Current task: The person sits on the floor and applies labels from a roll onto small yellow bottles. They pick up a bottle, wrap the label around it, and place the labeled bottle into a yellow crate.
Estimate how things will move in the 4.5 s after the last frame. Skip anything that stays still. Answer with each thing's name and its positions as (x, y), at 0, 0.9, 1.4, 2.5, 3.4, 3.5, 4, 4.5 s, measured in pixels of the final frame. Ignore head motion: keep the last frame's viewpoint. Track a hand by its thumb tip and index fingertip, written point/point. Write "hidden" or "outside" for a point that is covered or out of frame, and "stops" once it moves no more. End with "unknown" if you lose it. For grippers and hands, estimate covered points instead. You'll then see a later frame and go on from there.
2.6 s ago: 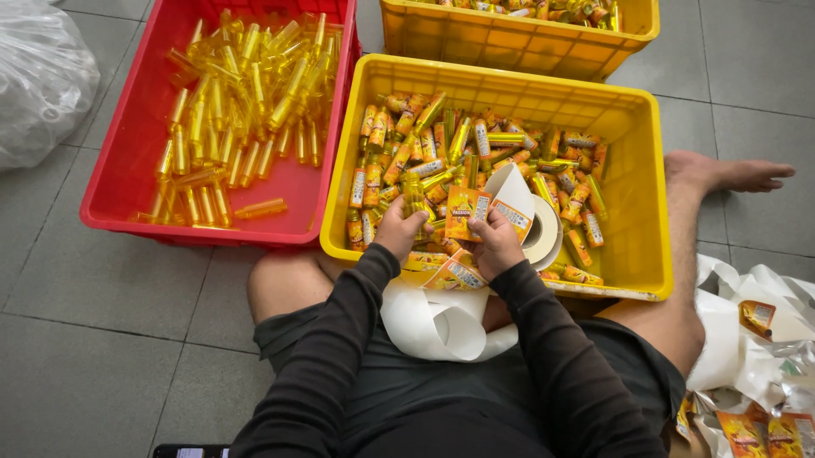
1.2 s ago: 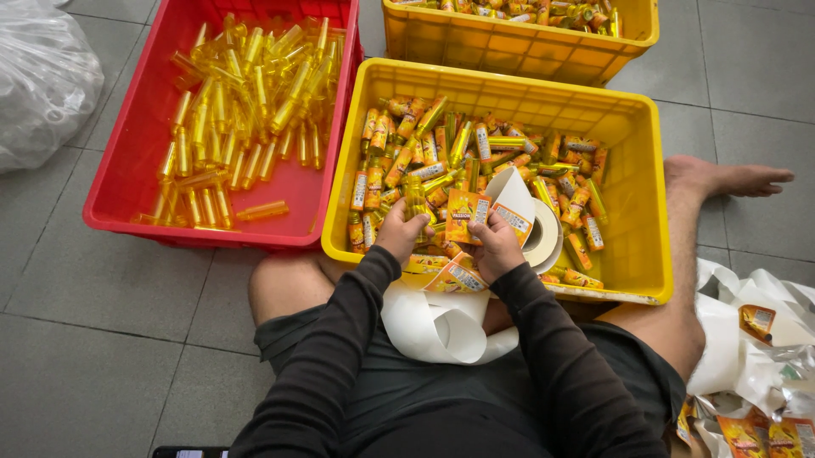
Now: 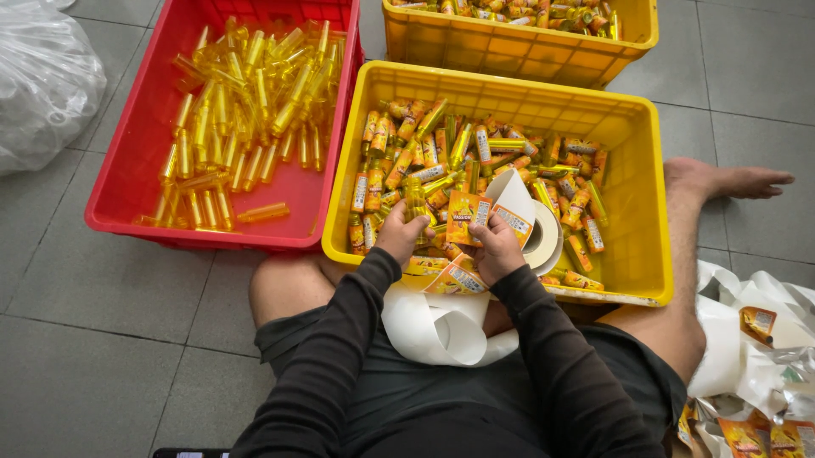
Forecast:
right hand: (467, 222)/(472, 214) (468, 224)/(472, 216) (467, 224)/(471, 215) (466, 223)/(470, 214) (465, 224)/(470, 216) (466, 224)/(471, 215) (467, 229)/(476, 231) (478, 222)/(483, 229)

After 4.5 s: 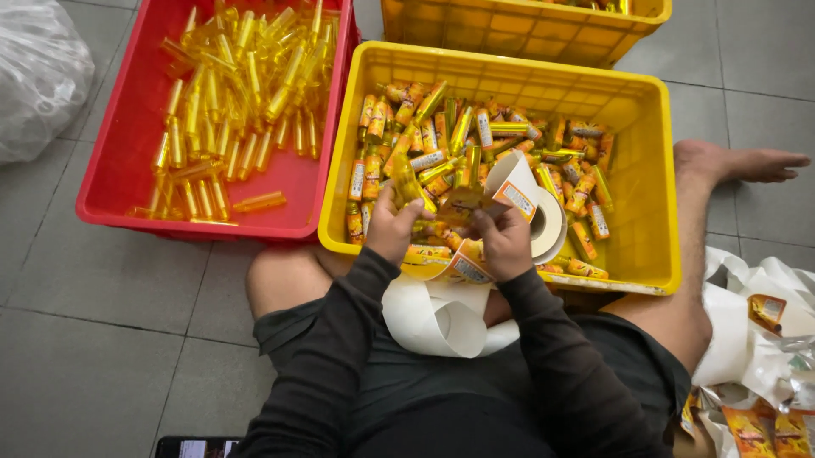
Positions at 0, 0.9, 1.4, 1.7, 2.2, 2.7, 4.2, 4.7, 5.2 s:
small yellow bottle: (407, 188) (439, 202) (448, 198) (441, 197) (453, 198) (455, 200) (449, 218) (460, 211) (462, 214)
orange printed label: (466, 207) (490, 222) (492, 224) (495, 223) (490, 222) (491, 222) (486, 235) (488, 226) (490, 226)
left hand: (419, 200)/(414, 183) (438, 233)/(437, 182) (462, 239)/(458, 180) (466, 237)/(459, 177) (477, 242)/(470, 183) (481, 244)/(476, 185) (460, 226)/(470, 203) (484, 252)/(480, 202) (493, 262)/(486, 196)
right hand: (478, 213)/(483, 221) (492, 220)/(496, 213) (494, 220)/(499, 215) (499, 223)/(505, 216) (496, 216)/(502, 212) (493, 218)/(500, 214) (496, 231)/(497, 234) (504, 220)/(503, 224) (507, 217)/(503, 224)

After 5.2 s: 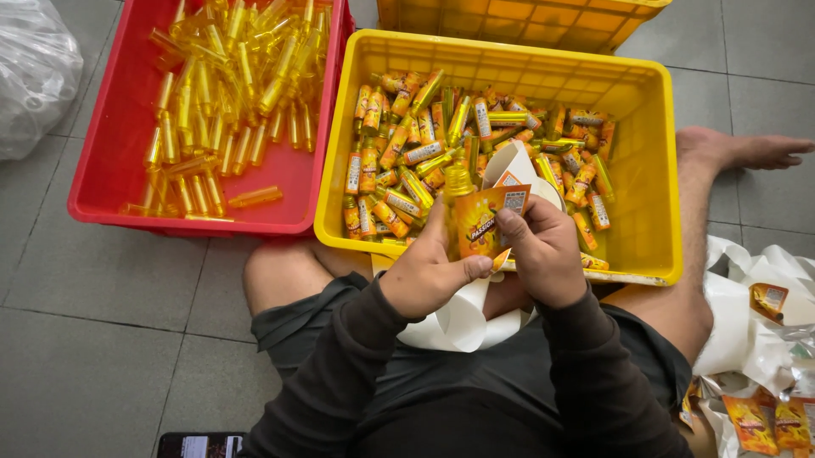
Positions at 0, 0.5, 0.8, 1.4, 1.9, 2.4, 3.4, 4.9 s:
orange printed label: (489, 221) (487, 222) (478, 228) (482, 228) (480, 228) (474, 230) (468, 234) (457, 228)
left hand: (492, 260)/(484, 191) (485, 254)/(470, 188) (467, 229)/(467, 193) (469, 230)/(470, 193) (483, 264)/(476, 202) (481, 246)/(475, 208) (463, 223)/(468, 196) (468, 240)/(464, 204)
right hand: (506, 212)/(502, 219) (505, 214)/(502, 220) (496, 218)/(494, 225) (500, 221)/(498, 228) (500, 220)/(498, 228) (487, 224)/(485, 232) (480, 235)/(474, 243) (459, 233)/(467, 236)

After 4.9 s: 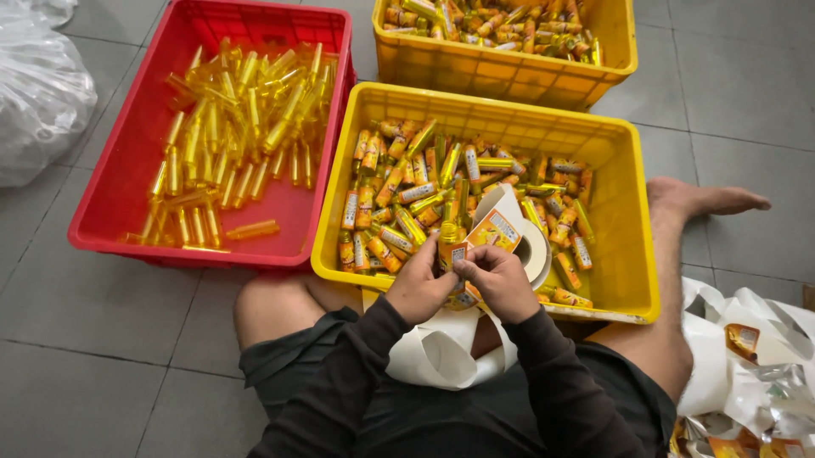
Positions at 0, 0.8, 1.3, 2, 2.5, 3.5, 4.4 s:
small yellow bottle: (452, 252) (392, 248) (447, 177) (460, 172) stops
orange printed label: (453, 258) (398, 255) (444, 182) (465, 172) stops
orange printed label: (494, 234) (494, 234) (467, 273) (485, 274) (461, 272) (463, 294) (436, 254)
left hand: (464, 269)/(461, 236) (415, 223)/(410, 247) (456, 287)/(423, 245) (465, 298)/(470, 285) (458, 279)/(455, 292) (455, 309)/(462, 308) (448, 278)/(433, 231)
right hand: (455, 264)/(462, 266) (422, 283)/(423, 266) (480, 237)/(500, 209) (505, 252)/(558, 222) (457, 281)/(462, 265) (478, 301)/(472, 297) (425, 313)/(445, 272)

